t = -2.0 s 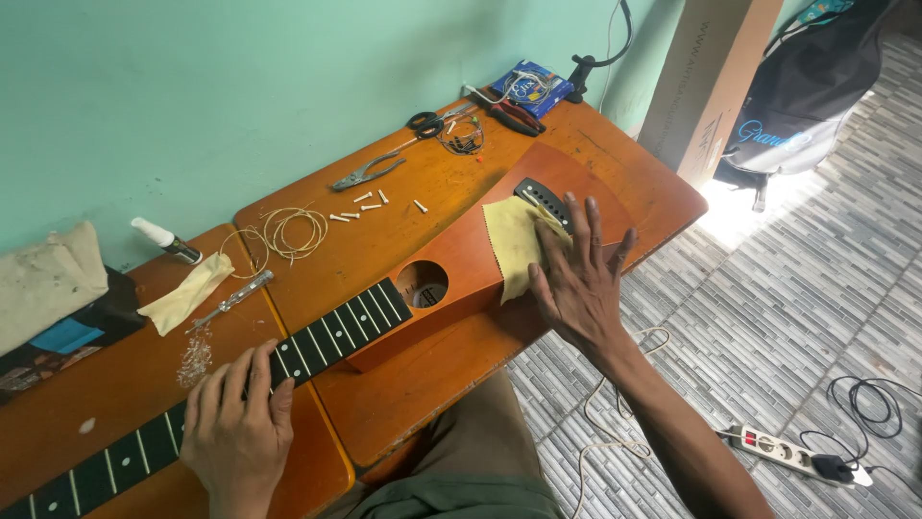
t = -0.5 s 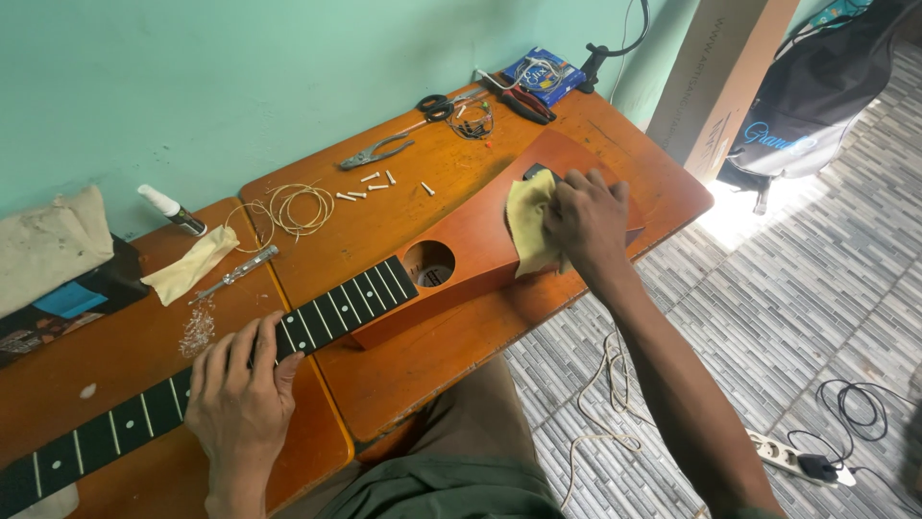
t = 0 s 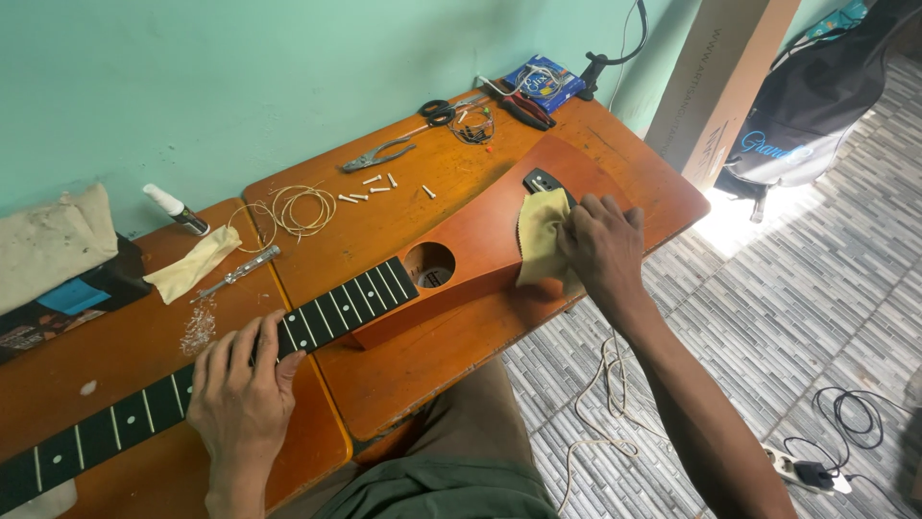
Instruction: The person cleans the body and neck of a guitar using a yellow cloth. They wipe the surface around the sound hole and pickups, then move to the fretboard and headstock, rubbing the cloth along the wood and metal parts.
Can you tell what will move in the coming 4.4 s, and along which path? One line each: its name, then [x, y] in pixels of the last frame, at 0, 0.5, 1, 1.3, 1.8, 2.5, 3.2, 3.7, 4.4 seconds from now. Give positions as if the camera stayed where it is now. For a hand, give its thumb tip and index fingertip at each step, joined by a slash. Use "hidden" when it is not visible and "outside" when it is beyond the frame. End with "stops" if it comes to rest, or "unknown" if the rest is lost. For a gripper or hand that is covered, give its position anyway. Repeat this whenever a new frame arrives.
yellow cleaning cloth: [547, 236] [529, 228] [567, 219] [555, 201] [561, 199] [533, 162] [526, 157] [564, 201] [582, 230]
right hand: [567, 221]/[582, 240] [553, 204]/[554, 216] [585, 205]/[589, 205] [579, 224]/[557, 189] [569, 233]/[560, 189] [538, 186]/[525, 152] [528, 170]/[513, 145] [574, 240]/[560, 196] [609, 260]/[584, 235]

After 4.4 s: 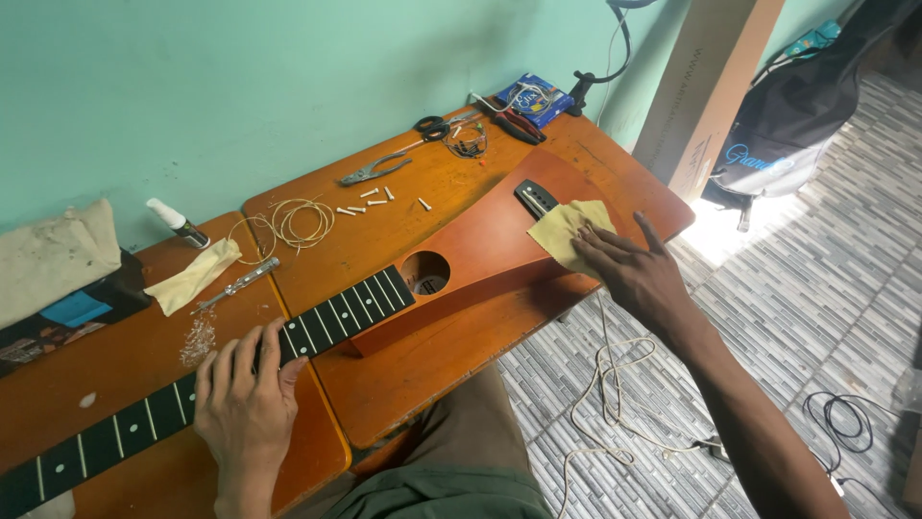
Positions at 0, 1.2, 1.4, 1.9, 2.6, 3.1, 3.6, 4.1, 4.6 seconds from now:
yellow cleaning cloth: [573, 236] [577, 171] [609, 207] [580, 182] [545, 224] [546, 226] [555, 209] [558, 221] [511, 185]
right hand: [600, 265]/[576, 241] [597, 169]/[575, 172] [578, 229]/[608, 193] [580, 217]/[574, 185] [570, 218]/[567, 193] [550, 203]/[558, 210] [561, 156]/[568, 152] [557, 258]/[546, 208] [517, 165]/[490, 160]

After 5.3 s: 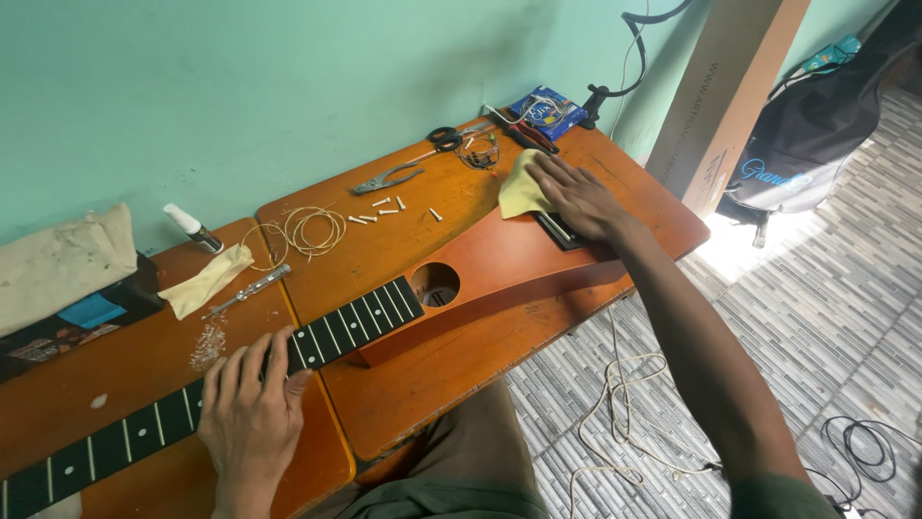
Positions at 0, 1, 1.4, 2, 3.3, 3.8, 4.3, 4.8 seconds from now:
yellow cleaning cloth: [527, 186] [539, 201] [596, 258] [567, 214] [497, 258] [501, 279] [490, 225] [604, 265]
left hand: [312, 369]/[286, 330] [331, 369]/[278, 343] stops
right hand: [542, 179]/[524, 161] [537, 181]/[523, 160] [612, 274]/[592, 234] [572, 214]/[555, 188] [490, 272]/[483, 230] [493, 292]/[473, 251] [469, 235]/[457, 203] [604, 287]/[593, 260]

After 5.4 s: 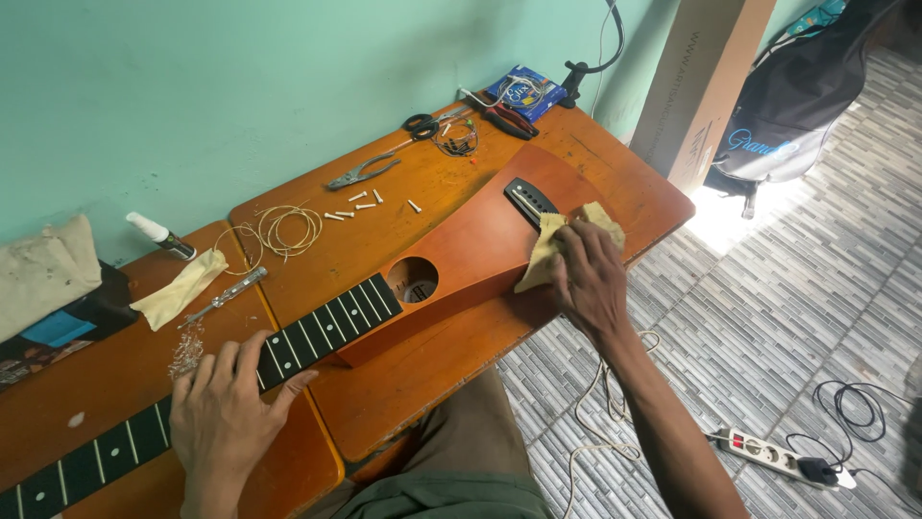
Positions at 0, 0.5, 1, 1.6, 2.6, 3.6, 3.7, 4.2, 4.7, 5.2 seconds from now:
yellow cleaning cloth: [566, 245] [478, 258] [479, 259] [567, 196] [549, 246] [435, 272] [419, 280] [536, 245] [455, 272] [543, 239]
right hand: [558, 256]/[558, 237] [456, 281]/[447, 236] [460, 280]/[438, 239] [563, 199]/[544, 171] [515, 287]/[544, 230] [408, 292]/[404, 255] [379, 310]/[375, 263] [522, 273]/[512, 236] [443, 309]/[428, 265] [546, 232]/[567, 199]

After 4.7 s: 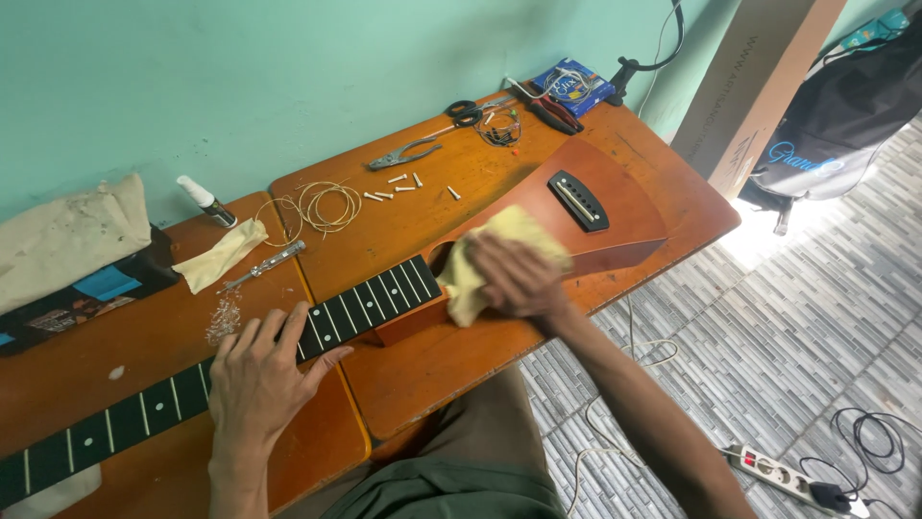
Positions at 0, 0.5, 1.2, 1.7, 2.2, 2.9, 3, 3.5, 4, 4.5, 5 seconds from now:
yellow cleaning cloth: [497, 261] [587, 235] [600, 201] [486, 224] [541, 166] [514, 229] [532, 260] [492, 202] [545, 255] [515, 242] [508, 222]
right hand: [482, 298]/[470, 252] [592, 228]/[615, 197] [602, 206]/[600, 172] [447, 228]/[472, 234] [518, 187]/[532, 193] [495, 253]/[477, 212] [516, 295]/[498, 245] [466, 207]/[451, 181] [542, 282]/[518, 250] [491, 259]/[475, 212] [482, 230]/[457, 200]

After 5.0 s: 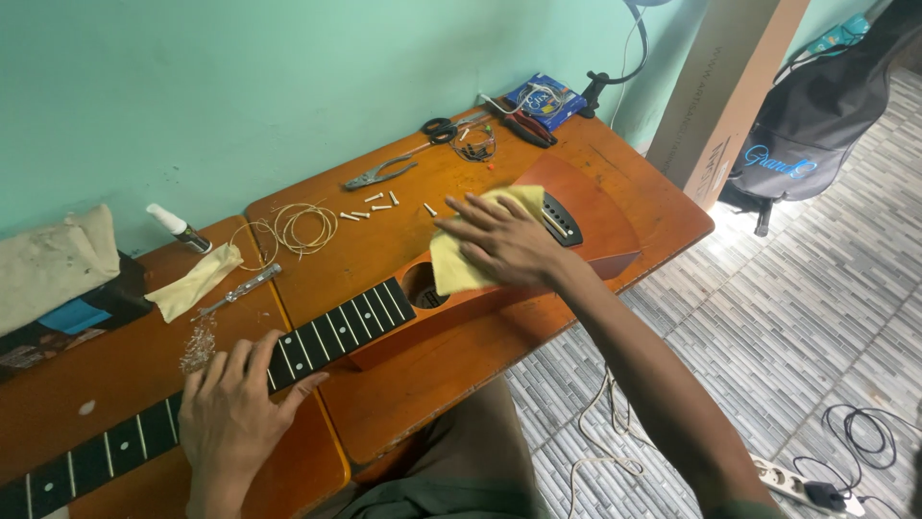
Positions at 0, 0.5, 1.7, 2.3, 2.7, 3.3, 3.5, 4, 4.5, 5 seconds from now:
yellow cleaning cloth: [486, 238] [532, 275] [434, 261] [452, 247] [475, 235] [473, 218] [454, 260] [591, 275] [618, 263] [598, 272]
right hand: [459, 248]/[434, 218] [520, 301]/[507, 254] [405, 288]/[396, 244] [430, 256]/[430, 212] [458, 242]/[460, 199] [464, 221]/[469, 182] [440, 264]/[434, 219] [587, 295]/[587, 257] [614, 272]/[603, 250] [591, 279]/[583, 252]

